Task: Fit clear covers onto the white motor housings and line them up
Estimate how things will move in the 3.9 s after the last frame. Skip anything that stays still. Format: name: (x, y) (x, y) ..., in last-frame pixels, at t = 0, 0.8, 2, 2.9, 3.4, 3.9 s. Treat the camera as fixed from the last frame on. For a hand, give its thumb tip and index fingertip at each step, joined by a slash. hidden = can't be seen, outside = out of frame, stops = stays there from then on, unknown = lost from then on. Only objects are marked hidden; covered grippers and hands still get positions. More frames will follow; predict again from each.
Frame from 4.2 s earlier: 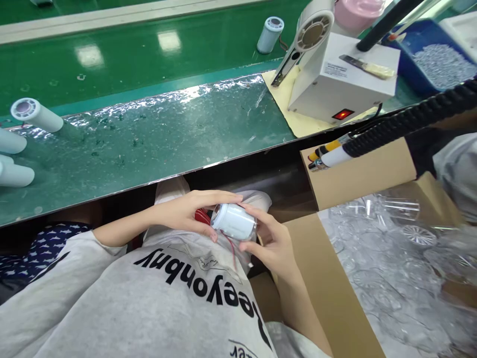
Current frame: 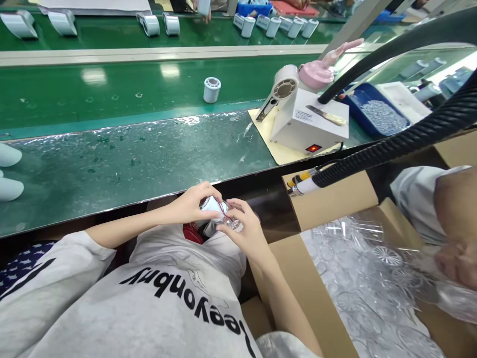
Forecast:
white motor housing: (213, 208) (220, 219) (276, 200) (257, 232) (248, 234) (247, 239)
clear plastic cover: (232, 220) (239, 228) (277, 206) (264, 235) (256, 239) (256, 244)
left hand: (221, 218)/(224, 204) (217, 235)/(231, 206) (284, 205)/(284, 190) (246, 248)/(276, 223) (236, 251)/(265, 225) (234, 254)/(264, 227)
right hand: (219, 221)/(222, 221) (223, 238)/(227, 221) (281, 212)/(281, 205) (264, 246)/(268, 227) (270, 236)/(259, 228) (270, 226)/(246, 233)

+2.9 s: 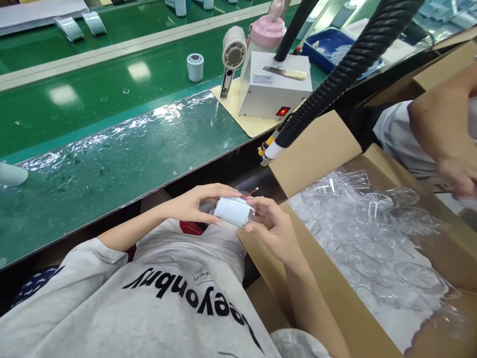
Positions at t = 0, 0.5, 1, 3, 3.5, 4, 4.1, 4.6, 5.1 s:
white motor housing: (233, 211) (223, 216) (224, 220) (122, 89) (129, 91) stops
white motor housing: hidden hidden hidden hidden hidden (106, 171) (147, 185) (193, 197) (197, 201)
clear plastic cover: (242, 213) (232, 218) (233, 223) (125, 93) (129, 95) stops
clear plastic cover: hidden hidden hidden hidden hidden (215, 210) (197, 204) (210, 199) (213, 201)
left hand: (223, 229)/(245, 197) (213, 235)/(235, 202) (211, 238)/(234, 204) (139, 84)/(117, 85) (30, 150)/(1, 153) (100, 156)/(122, 169) (143, 164)/(157, 181) (199, 204)/(202, 190) (197, 217)/(207, 188)
right hand: (240, 223)/(244, 204) (240, 212)/(235, 207) (239, 202)/(226, 216) (355, 199)/(373, 199) unknown

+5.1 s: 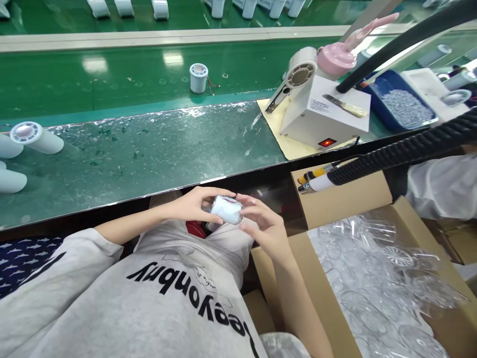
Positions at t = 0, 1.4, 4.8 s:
white motor housing: (227, 209) (230, 223) (182, 79)
clear plastic cover: (245, 214) (240, 226) (182, 83)
left hand: (225, 225)/(238, 198) (219, 241)/(244, 211) (155, 154)/(165, 168)
right hand: (235, 219)/(237, 215) (247, 221)/(240, 215) unknown

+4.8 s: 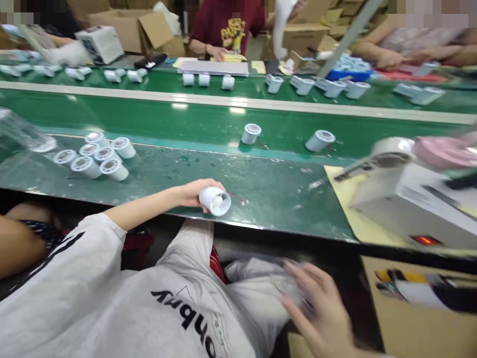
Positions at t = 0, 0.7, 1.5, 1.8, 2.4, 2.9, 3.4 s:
white motor housing: (215, 200) (261, 263) (267, 270) (267, 273) (267, 276) (268, 279) (269, 271)
clear plastic cover: hidden (278, 281) (292, 292) (287, 288) (280, 289) (279, 289) (279, 280)
left hand: (221, 184)/(222, 198) (264, 291)/(280, 265) (260, 292)/(292, 266) (258, 294)/(293, 271) (256, 294)/(291, 273) (256, 296)/(294, 279) (265, 290)/(285, 261)

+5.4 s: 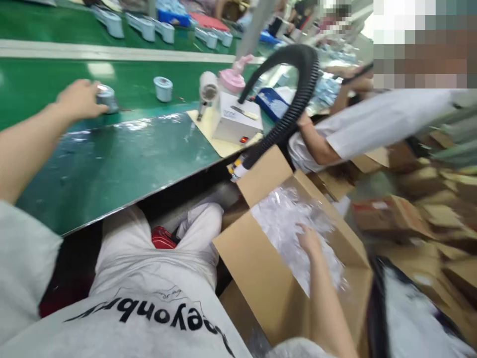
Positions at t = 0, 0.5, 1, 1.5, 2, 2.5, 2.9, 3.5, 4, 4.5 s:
white motor housing: (105, 97) (122, 104) stops
white motor housing: hidden outside (39, 180) (160, 215) (171, 217) (171, 219) (174, 226) (174, 230) (175, 231) (172, 225)
clear plastic cover: (107, 101) (122, 107) stops
clear plastic cover: hidden hidden (202, 219) (183, 211) (185, 213) (189, 223) (190, 227) (186, 230) (184, 231) (181, 226)
left hand: (124, 101)/(102, 89) outside (35, 164)/(50, 174) (170, 210)/(172, 212) (174, 236)/(183, 203) (173, 238)/(179, 202) (171, 248)/(187, 210) (170, 251)/(187, 215) (169, 252)/(186, 215) (171, 243)/(183, 208)

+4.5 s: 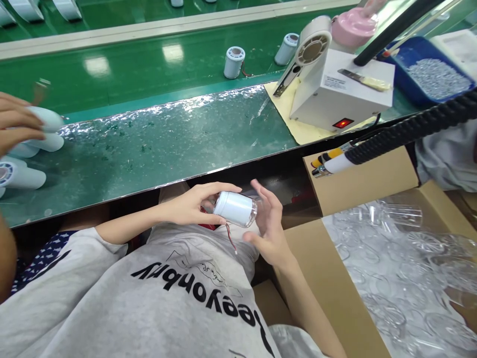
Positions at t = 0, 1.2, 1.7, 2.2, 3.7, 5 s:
white motor housing: (234, 207) hidden (154, 65) stops
white motor housing: hidden hidden (81, 143) (125, 150) (228, 201) (229, 211)
clear plastic cover: (243, 211) hidden (157, 71) stops
clear plastic cover: hidden hidden hidden (260, 203) (250, 209) (240, 214)
right hand: (244, 228)/(244, 196) (369, 241)/(371, 245) unknown

